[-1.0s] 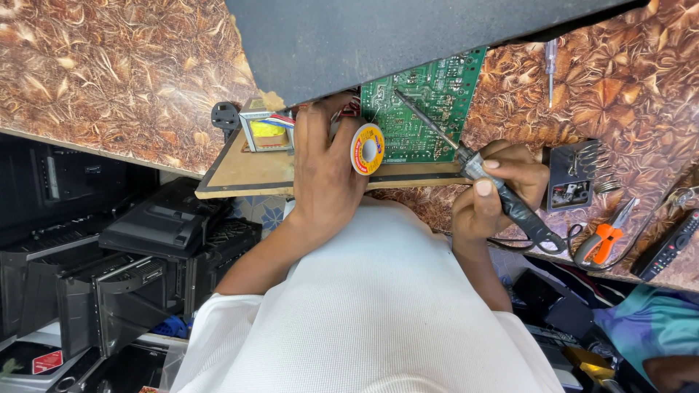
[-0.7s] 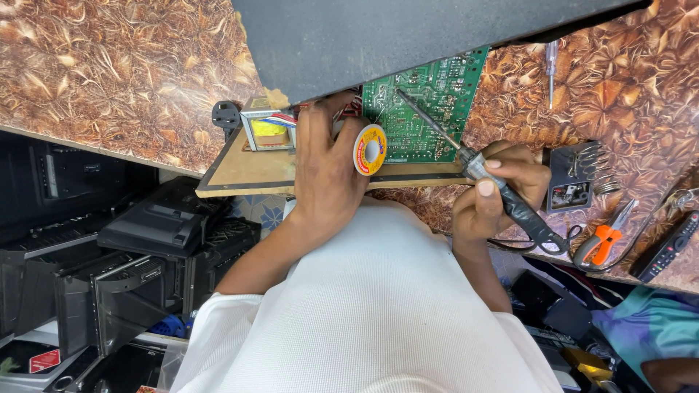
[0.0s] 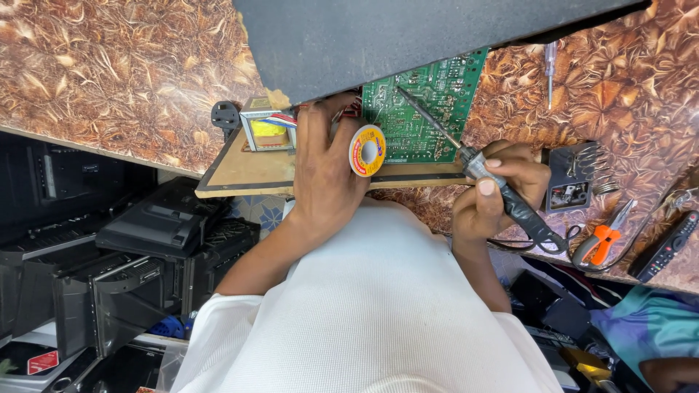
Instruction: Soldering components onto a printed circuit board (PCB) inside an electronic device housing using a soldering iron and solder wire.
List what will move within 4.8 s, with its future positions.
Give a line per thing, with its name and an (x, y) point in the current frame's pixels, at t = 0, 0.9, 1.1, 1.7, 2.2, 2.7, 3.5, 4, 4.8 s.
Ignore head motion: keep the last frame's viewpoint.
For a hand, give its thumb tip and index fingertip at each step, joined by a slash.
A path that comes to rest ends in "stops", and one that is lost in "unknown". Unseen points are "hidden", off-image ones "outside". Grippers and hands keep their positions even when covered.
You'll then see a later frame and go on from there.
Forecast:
soldering iron with black and grey handle: (483, 170) (485, 172) (497, 171) (580, 194) (653, 215) (533, 163) (527, 178) (512, 170) (509, 170)
solder wire spool with yellow label: (368, 151) (369, 151) (361, 154) (360, 175) (374, 182) (357, 183) (364, 198) (364, 192) (363, 188)
left hand: (368, 136)/(364, 131) (367, 139)/(364, 132) (368, 136)/(363, 132) (386, 145)/(370, 147) (402, 163)/(385, 166) (375, 157)/(368, 164) (353, 201)/(350, 194) (361, 187)/(352, 182) (358, 181)/(359, 175)
right hand: (486, 179)/(494, 170) (490, 180)/(499, 169) (507, 180)/(516, 169) outside (682, 240)/(660, 214) (576, 172)/(538, 156) (592, 210)/(534, 175) (567, 205)/(515, 157) (556, 203)/(510, 156)

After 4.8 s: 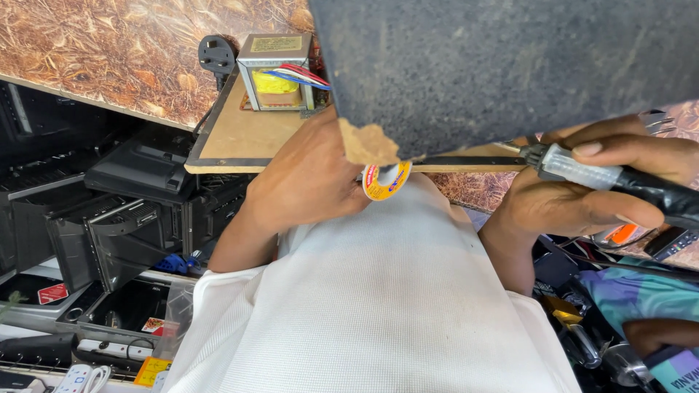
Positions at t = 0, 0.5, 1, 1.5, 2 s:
left hand: (381, 166)/(383, 159) (383, 162)/(386, 156) (382, 161)/(384, 157) (387, 163)/(400, 151) (376, 169)/(396, 152)
right hand: (637, 224)/(579, 150) (637, 220)/(637, 138) (656, 226)/(593, 162) (650, 229)/(586, 147) (651, 235)/(586, 154)

